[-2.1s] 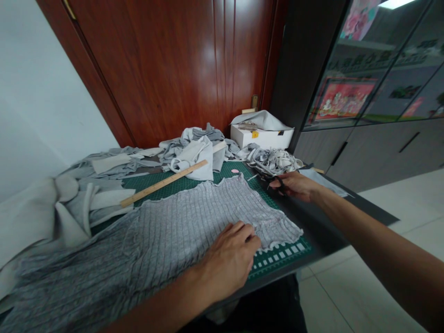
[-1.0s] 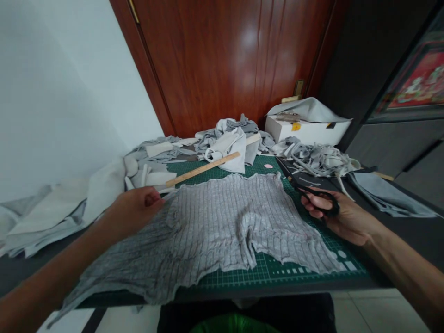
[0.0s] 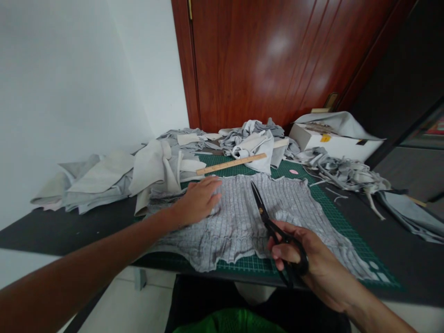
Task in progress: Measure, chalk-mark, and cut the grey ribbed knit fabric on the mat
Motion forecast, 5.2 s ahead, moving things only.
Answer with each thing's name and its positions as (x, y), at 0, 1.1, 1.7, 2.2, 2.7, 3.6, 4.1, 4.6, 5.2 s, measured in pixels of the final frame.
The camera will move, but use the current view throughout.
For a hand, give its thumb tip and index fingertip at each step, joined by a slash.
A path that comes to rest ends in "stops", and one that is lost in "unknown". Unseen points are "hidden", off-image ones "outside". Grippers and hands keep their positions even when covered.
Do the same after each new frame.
grey ribbed knit fabric: (237, 220) (261, 188) (260, 189) (258, 188) stops
black tailor's scissors: (265, 217) (290, 184) (299, 217) (294, 260) (284, 268) (277, 247) (274, 238) (273, 234) (272, 233)
left hand: (218, 195)/(222, 185) (245, 174)/(238, 177) (251, 236)/(264, 224) (250, 214)/(255, 215) (251, 206)/(254, 211) (252, 212)/(260, 216) (252, 212)/(260, 217) (251, 213)/(260, 218) (252, 192)/(234, 195)
right hand: (267, 248)/(267, 235) (288, 202)/(288, 197) (317, 261)/(296, 236) (300, 291)/(307, 315) (288, 314)/outside unknown

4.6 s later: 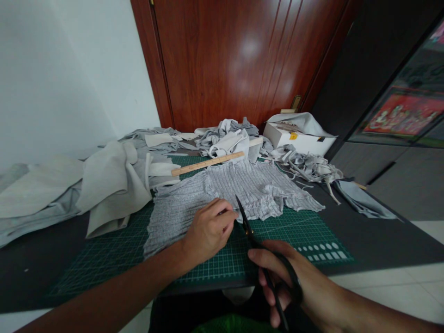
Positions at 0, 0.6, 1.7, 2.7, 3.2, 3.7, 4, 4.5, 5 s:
grey ribbed knit fabric: (232, 190) (234, 191) hidden (241, 183) (249, 171) (244, 169) (245, 173) (241, 165) (241, 164)
black tailor's scissors: (251, 238) (251, 236) (244, 225) (251, 220) (240, 182) (236, 182) (241, 183) (241, 184) (246, 187)
left hand: (230, 216)/(239, 221) (231, 194)/(213, 199) unknown
right hand: (245, 247)/(258, 267) (246, 247)/(261, 272) (241, 240)/(246, 255) (245, 243)/(247, 245) (232, 206)/(232, 197) (231, 211)/(231, 200) (234, 211)/(233, 201) (234, 212)/(234, 204) (236, 218)/(237, 205)

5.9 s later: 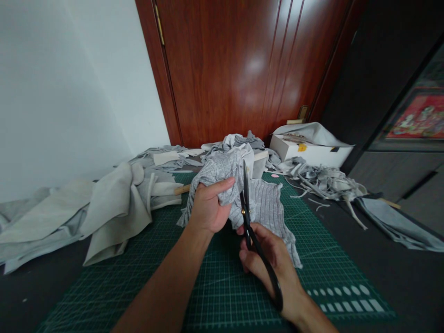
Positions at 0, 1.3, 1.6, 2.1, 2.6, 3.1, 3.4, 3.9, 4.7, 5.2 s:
grey ribbed knit fabric: (237, 190) (237, 190) (237, 189) (235, 189) (237, 189) (229, 195) (229, 197) (229, 198) (232, 199) (225, 153)
black tailor's scissors: (245, 215) (244, 218) (244, 219) (244, 221) (247, 229) (242, 247) (245, 248) (249, 246) (253, 243) (240, 180)
left hand: (241, 179)/(231, 153) (238, 178)/(230, 155) (241, 180)/(231, 154) (242, 181)/(231, 154) (241, 188)/(230, 162) (226, 219)/(228, 175) (230, 229)/(233, 177) (231, 235)/(238, 175) (235, 235)/(246, 177) (225, 174)/(240, 138)
right hand: (232, 256)/(238, 239) (230, 256)/(235, 245) (231, 258)/(236, 247) (229, 258)/(237, 249) (234, 261)/(237, 258) (230, 294)/(231, 281) (234, 308)/(234, 281) (235, 297)/(238, 282) (239, 278)/(242, 270) (226, 204)/(233, 198)

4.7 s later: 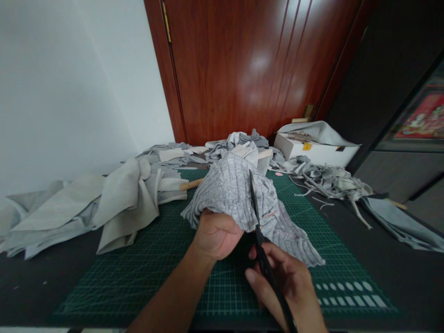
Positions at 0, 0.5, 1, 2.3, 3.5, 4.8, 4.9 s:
grey ribbed knit fabric: (239, 192) (231, 148) (232, 158) (234, 165) (225, 160) (228, 158) (228, 158)
black tailor's scissors: (258, 236) (246, 175) (241, 187) (245, 188) (237, 191) (241, 187) (241, 187)
left hand: (242, 226)/(252, 172) (232, 170)/(246, 134) (230, 178)/(240, 151) (219, 144)/(227, 142) (223, 171)/(231, 143) (231, 174)/(238, 144) (231, 174)/(237, 143)
right hand: (245, 267)/(247, 261) (232, 198)/(238, 192) (229, 206)/(234, 200) (232, 209)/(240, 208) (231, 220)/(233, 213) (233, 207)/(235, 209) (233, 207)/(235, 210)

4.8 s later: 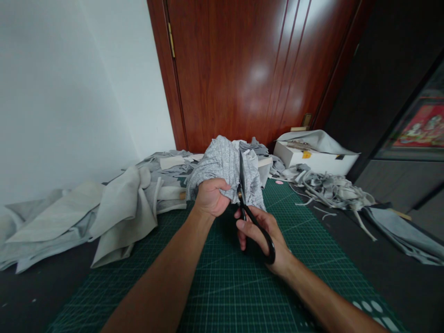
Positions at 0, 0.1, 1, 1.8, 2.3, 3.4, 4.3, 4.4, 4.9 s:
black tailor's scissors: (241, 198) (242, 198) (243, 197) (248, 193) (249, 193) (242, 202) (237, 204) (237, 204) (240, 200)
left hand: (232, 185)/(239, 155) (232, 185)/(238, 153) (232, 186)/(239, 155) (234, 189)/(242, 157) (236, 191)/(243, 158) (222, 168)/(224, 153) (218, 174)/(225, 151) (219, 174)/(228, 154) (220, 176)/(228, 152)
right hand: (234, 220)/(236, 221) (234, 219)/(236, 221) (229, 221)/(238, 222) (237, 215)/(241, 215) (237, 215)/(243, 215) (232, 220)/(239, 221) (228, 237)/(234, 226) (226, 237)/(234, 226) (230, 227)/(235, 222)

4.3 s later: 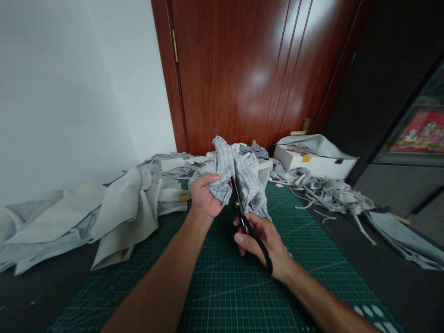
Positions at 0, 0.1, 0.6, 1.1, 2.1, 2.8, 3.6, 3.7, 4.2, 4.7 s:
black tailor's scissors: (239, 206) (239, 207) (242, 203) (242, 203) (242, 202) (242, 201) (246, 199) (247, 199) (248, 198) (250, 196)
left hand: (220, 176)/(227, 154) (221, 177)/(230, 157) (223, 179)/(231, 155) (226, 180)/(233, 158) (225, 181)/(232, 158) (225, 181)/(232, 158) (227, 185)/(236, 159) (227, 186)/(236, 160) (228, 186)/(238, 161) (230, 188)/(241, 168)
right hand: (230, 240)/(235, 229) (229, 239)/(236, 228) (232, 230)/(237, 224) (232, 230)/(238, 225) (232, 229)/(239, 227) (232, 227)/(238, 225) (234, 224)/(240, 221) (236, 222)/(241, 221) stops

